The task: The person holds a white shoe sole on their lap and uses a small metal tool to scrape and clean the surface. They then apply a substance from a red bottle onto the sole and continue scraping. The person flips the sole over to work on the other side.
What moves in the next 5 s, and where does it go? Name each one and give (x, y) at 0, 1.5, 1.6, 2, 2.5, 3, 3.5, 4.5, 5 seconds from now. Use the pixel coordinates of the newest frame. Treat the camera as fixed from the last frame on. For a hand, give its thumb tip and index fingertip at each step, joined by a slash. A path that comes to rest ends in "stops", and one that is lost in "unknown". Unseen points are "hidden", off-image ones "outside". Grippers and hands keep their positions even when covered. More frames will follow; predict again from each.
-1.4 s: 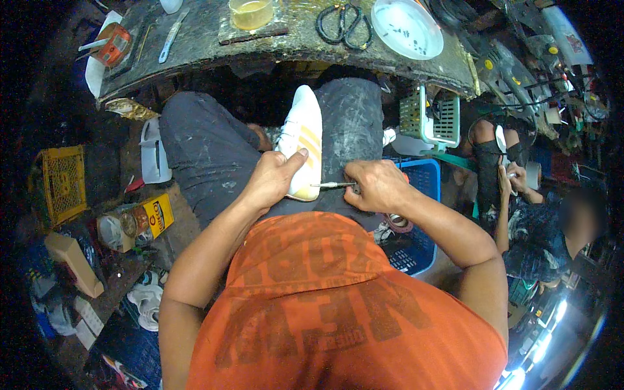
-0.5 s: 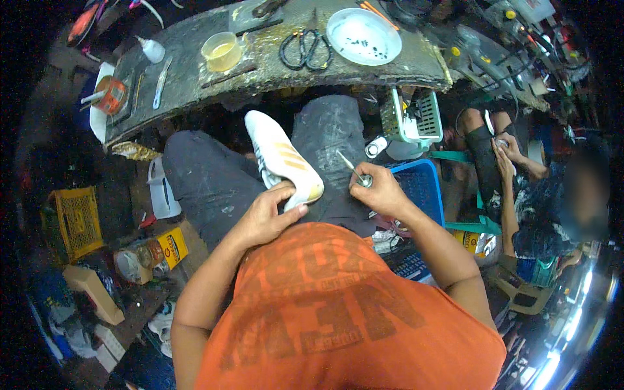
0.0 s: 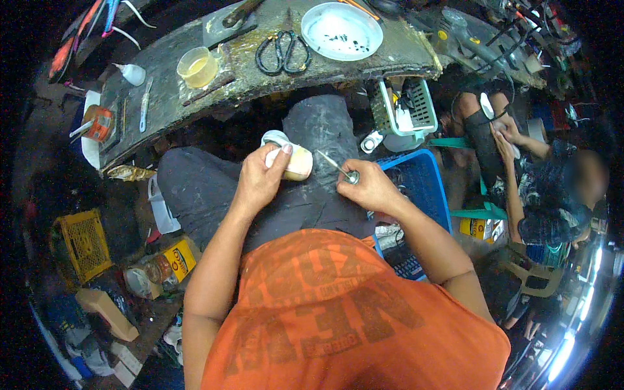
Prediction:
white shoe with orange stripes: (290, 159) (290, 160) (291, 159) (288, 159) (272, 159) (239, 158) (253, 165) (279, 177) (308, 165)
metal-tipped tool with red-orange body: (349, 175) (341, 176) (341, 176) (342, 174) (349, 166) (347, 165) (352, 164) (356, 180) (365, 186)
left hand: (290, 149)/(287, 160) (286, 147)/(289, 158) (286, 145)/(289, 157) (281, 144)/(286, 156) (260, 172)/(260, 184) (260, 212)/(252, 199) (252, 231)/(242, 212) (302, 132)/(292, 147) (317, 135)/(312, 138)
right hand: (340, 186)/(344, 179) (336, 180)/(339, 170) (338, 179)/(339, 171) (338, 178)/(341, 170) (339, 172)/(343, 166) (340, 170)/(344, 164) (342, 169)/(347, 163) (345, 190)/(346, 184) (354, 191)/(354, 191)

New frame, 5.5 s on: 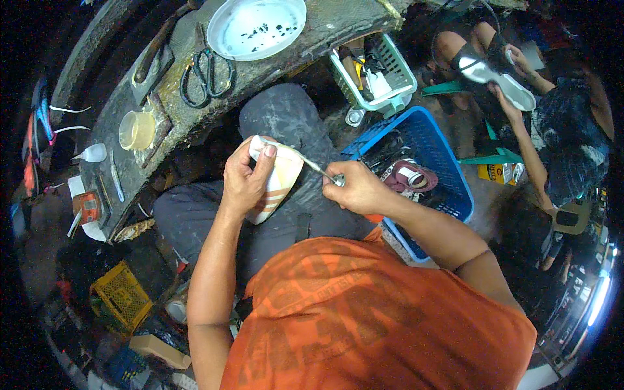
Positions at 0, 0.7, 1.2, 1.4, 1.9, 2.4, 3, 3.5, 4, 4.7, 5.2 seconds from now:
metal-tipped tool with red-orange body: (337, 180) (336, 181) (337, 180) (337, 179) (337, 179) (337, 178) (337, 177) (337, 177) (346, 172) (354, 169) (353, 164)
left hand: (271, 147)/(272, 148) (275, 141)/(277, 148) (278, 139)/(277, 149) (279, 139)/(278, 149) (279, 139)/(277, 148) (282, 138)/(278, 147) (281, 137)/(278, 147) (274, 130)/(276, 139) (285, 144)/(263, 120) (234, 110)/(252, 122) (260, 161)/(245, 132)
right hand: (326, 188)/(330, 188) (325, 189)/(328, 187) (326, 189)/(330, 189) (327, 189)/(332, 189) (325, 188)/(330, 189) (327, 186)/(332, 188) (327, 186)/(331, 189) (323, 185)/(328, 188) (328, 177)/(332, 183) (332, 172)/(332, 171) (329, 166)/(331, 166)

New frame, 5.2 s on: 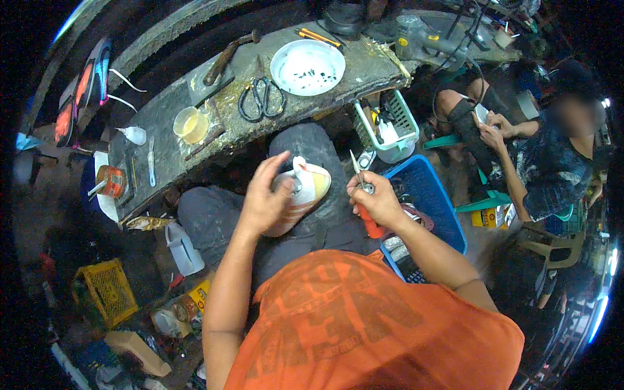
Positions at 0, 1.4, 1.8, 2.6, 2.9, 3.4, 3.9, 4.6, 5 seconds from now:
metal-tipped tool with red-orange body: (366, 190) (349, 193) (349, 195) (349, 198) (349, 200) (354, 196) (354, 198) (353, 194) (351, 200)
left hand: (293, 177)/(283, 152) (302, 166)/(289, 166) (304, 165)/(287, 163) (306, 166)/(289, 166) (308, 166)/(288, 165) stops
right hand: (347, 189)/(348, 190) (341, 201)/(347, 202) (341, 203)/(345, 201) stops

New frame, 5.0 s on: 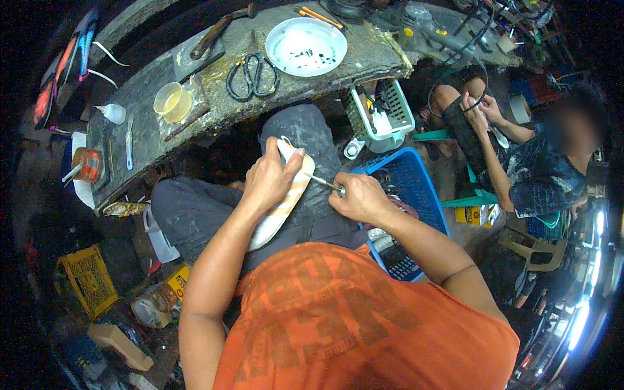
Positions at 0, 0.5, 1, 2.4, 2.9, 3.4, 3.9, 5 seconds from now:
left hand: (301, 151)/(276, 150) (301, 150)/(277, 149) (280, 138)/(262, 131) (288, 151)/(265, 131) stops
right hand: (333, 195)/(341, 188) (332, 197)/(341, 191) (324, 187)/(332, 178) (331, 189)/(339, 181) (333, 191)/(339, 181) (335, 191)/(342, 182) (330, 191)/(337, 182) (332, 200)/(336, 190)

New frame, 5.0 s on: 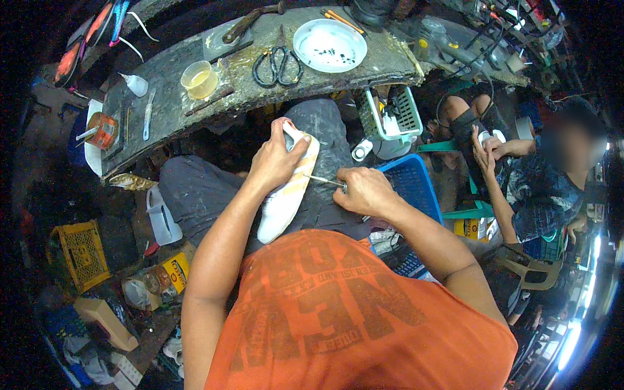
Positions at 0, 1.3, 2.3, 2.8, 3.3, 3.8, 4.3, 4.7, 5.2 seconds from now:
left hand: (306, 139)/(286, 122) (308, 140)/(286, 122) (306, 139)/(286, 123) (303, 136)/(284, 124) (290, 134)/(269, 126) (293, 134)/(270, 127) stops

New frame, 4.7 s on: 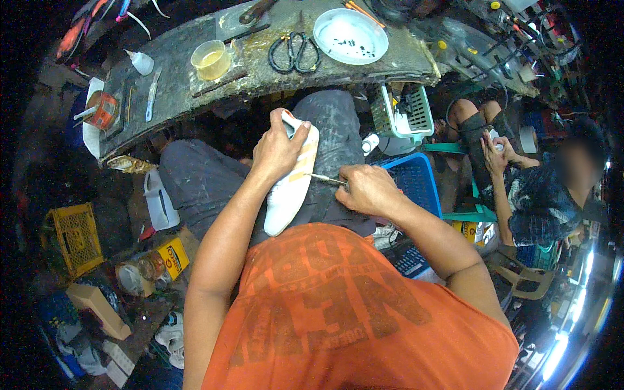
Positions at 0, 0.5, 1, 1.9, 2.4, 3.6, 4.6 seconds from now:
white shoe with orange stripes: (293, 175) (295, 176) (295, 175) (289, 173) (289, 172) (290, 163) (283, 166)
metal-tipped tool with red-orange body: (346, 184) (346, 179) (348, 179) (338, 186) (339, 189) (351, 177) (324, 189)
left hand: (306, 125)/(281, 114) (308, 125)/(281, 113) (310, 125)/(283, 113) (300, 121)/(279, 117) (300, 122)/(278, 116) (299, 195)/(278, 157) (288, 195)/(268, 169)
right hand: (343, 189)/(348, 182) (343, 186)/(350, 179) (345, 186)/(352, 178) (335, 191)/(341, 184) (335, 194)/(340, 187) (339, 182)/(345, 177) (318, 195)/(325, 187)

